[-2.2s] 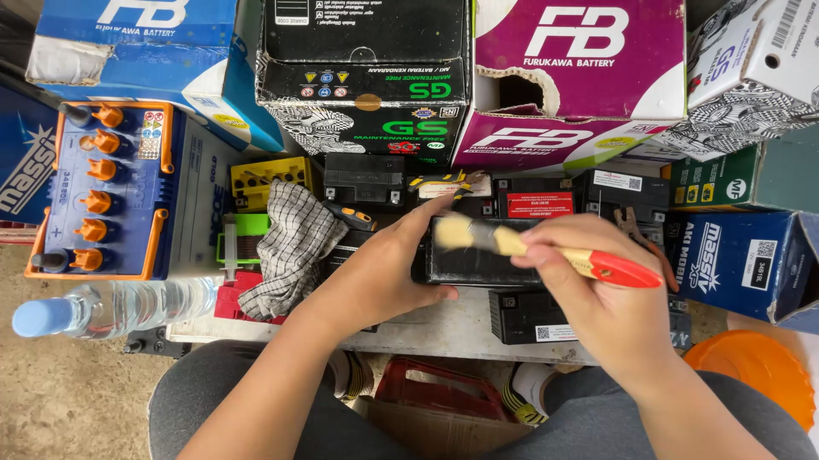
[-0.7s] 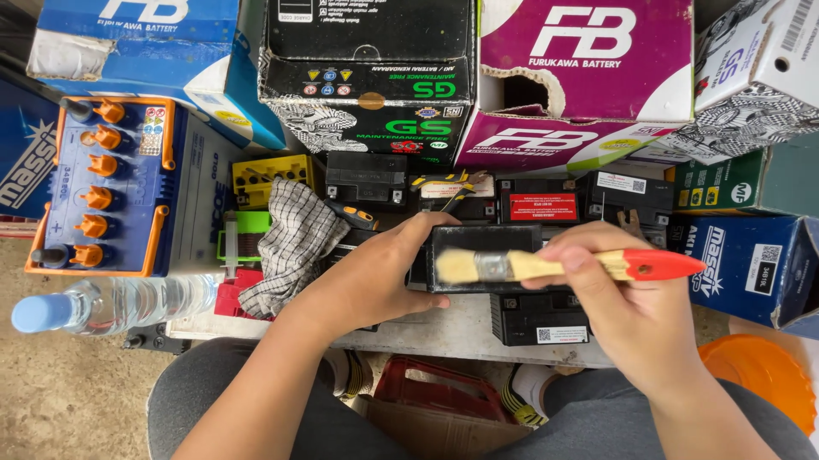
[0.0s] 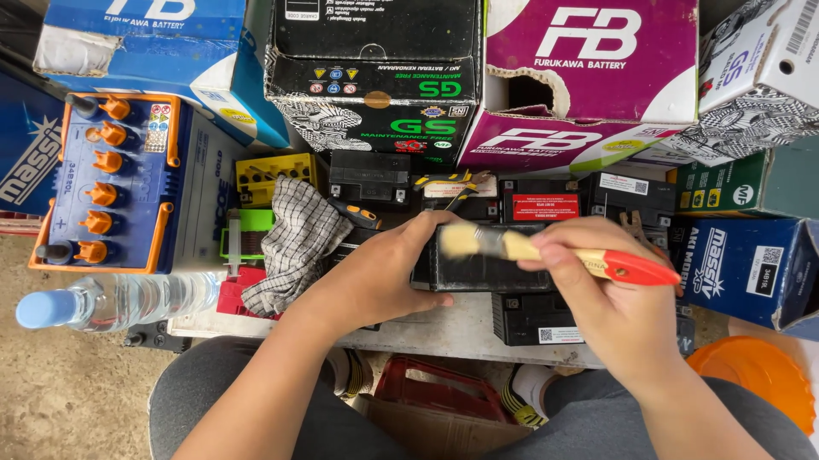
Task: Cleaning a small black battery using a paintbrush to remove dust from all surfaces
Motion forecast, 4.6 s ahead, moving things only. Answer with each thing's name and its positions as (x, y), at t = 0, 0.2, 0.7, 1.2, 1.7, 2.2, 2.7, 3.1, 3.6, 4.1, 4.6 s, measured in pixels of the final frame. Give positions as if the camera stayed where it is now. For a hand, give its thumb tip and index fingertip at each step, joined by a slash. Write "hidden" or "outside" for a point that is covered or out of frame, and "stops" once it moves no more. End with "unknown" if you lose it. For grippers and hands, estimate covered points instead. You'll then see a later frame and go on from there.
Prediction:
paintbrush with red-tipped wooden handle: (561, 254) (576, 247) (654, 234) (709, 232) (646, 256) (582, 269) (667, 253) (670, 227) (595, 235) (677, 224) (686, 213)
right hand: (549, 249)/(535, 251) (568, 242)/(553, 238) (647, 214)/(617, 221) (698, 205)/(672, 229) (633, 229)/(628, 259) (579, 253)/(552, 266) (673, 231)/(643, 241) (660, 205)/(646, 207) (602, 223)/(574, 228) (683, 207)/(655, 212) (681, 194)/(660, 202)

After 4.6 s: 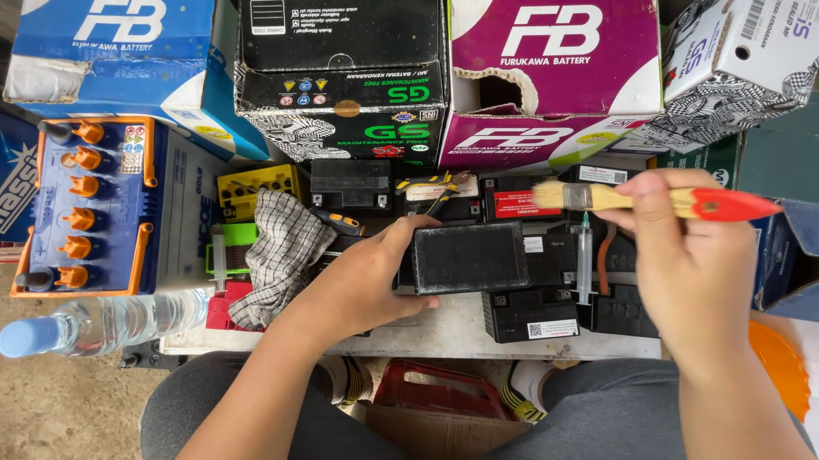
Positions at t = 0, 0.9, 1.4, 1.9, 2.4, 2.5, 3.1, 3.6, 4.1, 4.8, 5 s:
paintbrush with red-tipped wooden handle: (654, 201) (538, 269) (574, 254) (668, 224) (559, 254) (592, 247) (649, 228) (624, 227) (579, 245) (599, 240) (580, 245)
left hand: (430, 308)/(436, 230) (410, 307)/(434, 228) (430, 308)/(435, 228) stops
right hand: (647, 182)/(629, 191) (533, 259)/(513, 265) (570, 244)/(550, 242) (660, 190)/(634, 216) (557, 236)/(534, 251) (588, 224)/(566, 243) (655, 197)/(624, 215) (622, 202)/(603, 217) (581, 221)/(558, 244) (612, 218)/(583, 229) (580, 223)/(553, 240)

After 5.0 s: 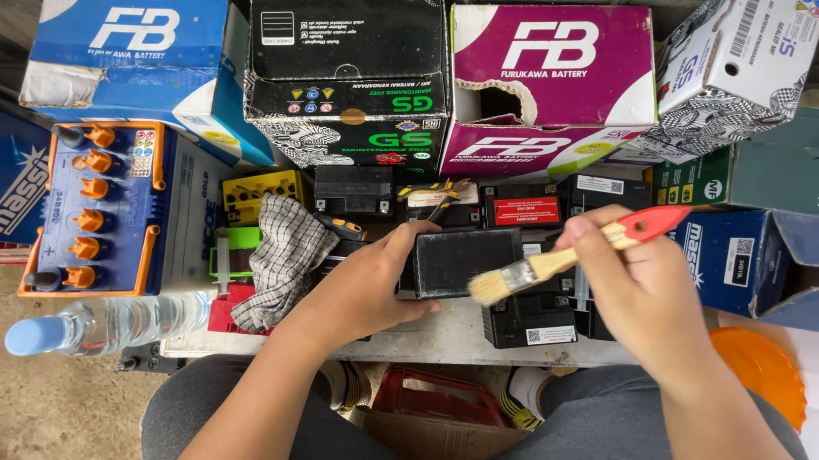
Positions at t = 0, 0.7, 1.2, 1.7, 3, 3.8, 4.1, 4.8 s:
paintbrush with red-tipped wooden handle: (578, 250) (565, 236) (601, 235) (629, 225) (616, 230) (649, 222) (560, 257) (595, 248)
right hand: (579, 230)/(553, 246) (566, 229)/(536, 224) (608, 224)/(575, 226) (628, 197)/(601, 219) (618, 215)/(596, 212) (650, 196)/(625, 211) (557, 238)/(535, 251) (608, 228)/(585, 238)

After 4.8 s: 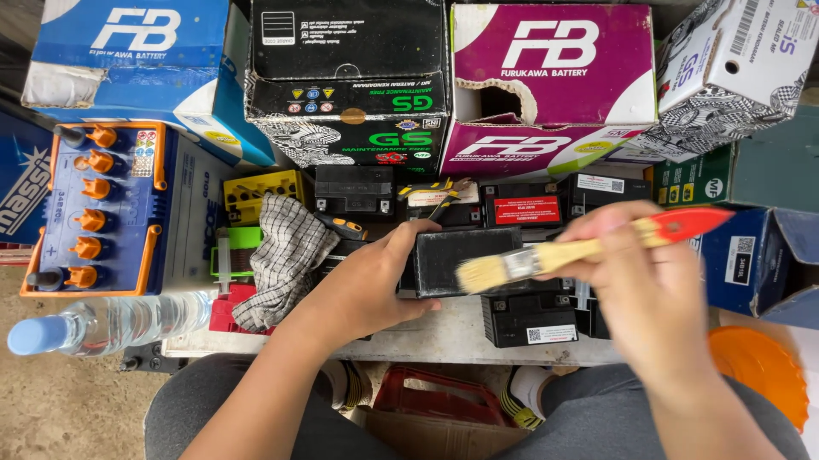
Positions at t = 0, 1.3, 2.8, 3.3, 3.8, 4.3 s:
paintbrush with red-tipped wooden handle: (594, 247) (602, 242) (644, 245) (609, 254) (584, 265) (655, 230)
right hand: (606, 227)/(584, 237) (603, 215)/(578, 228) (639, 216)/(611, 231) (602, 231)/(581, 245) (576, 247)/(551, 255) (646, 199)/(627, 217)

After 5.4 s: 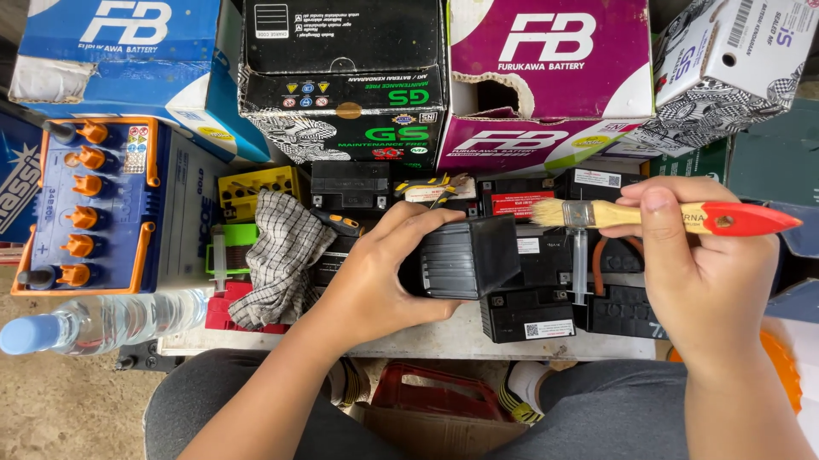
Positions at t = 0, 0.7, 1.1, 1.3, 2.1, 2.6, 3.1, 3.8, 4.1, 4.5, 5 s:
paintbrush with red-tipped wooden handle: (663, 216) (596, 248) (667, 226) (615, 238) (561, 262) (615, 230) (643, 200) (630, 204) (607, 219) (565, 226) (578, 223)
left hand: (456, 305)/(460, 215) (470, 297)/(469, 204) (470, 297)/(454, 183) (458, 301)/(432, 171) (454, 301)/(445, 213) (453, 302)/(441, 190) (452, 302)/(443, 204) (455, 302)/(443, 204) (452, 303)/(439, 190) stops
right hand: (657, 190)/(636, 197) (606, 227)/(572, 233) (684, 193)/(646, 214) (628, 225)/(602, 226) (564, 246)/(538, 253) (628, 211)/(598, 216) (643, 168)/(614, 195) (625, 176)/(601, 197) (618, 204)/(597, 204) (562, 211)/(546, 212) (575, 207)/(560, 208)

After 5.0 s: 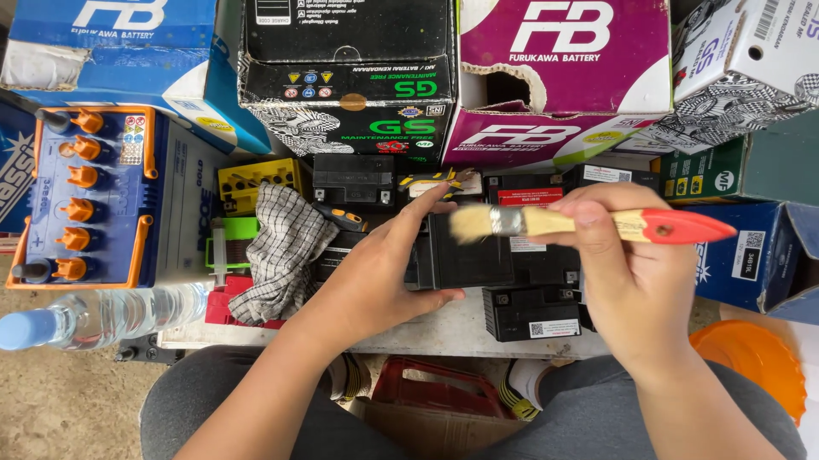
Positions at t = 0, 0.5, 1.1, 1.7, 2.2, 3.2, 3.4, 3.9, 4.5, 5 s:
paintbrush with red-tipped wooden handle: (590, 225) (569, 224) (669, 215) (596, 247) (556, 252) (663, 218) (645, 196) (530, 212) (513, 213) (516, 223)
small black battery: (463, 250) (466, 252) (465, 250) (465, 249) (464, 249) (472, 259) (477, 257) (483, 247) (472, 258) (468, 259)
left hand: (456, 301)/(444, 184) (459, 301)/(448, 187) (456, 303)/(446, 188) (458, 300)/(439, 173) (459, 300)/(422, 165) (422, 304)/(466, 232) (421, 283)/(482, 253) (460, 283)/(488, 271) (455, 286)/(492, 283) (434, 286)/(489, 282)
right hand: (588, 208)/(571, 208) (587, 214)/(562, 210) (667, 185)/(641, 199) (592, 235)/(576, 232) (544, 249)/(541, 243) (685, 200)/(659, 155) (659, 193)/(648, 158) (517, 232)/(505, 197) (491, 250)/(491, 204) (488, 246)/(491, 208)

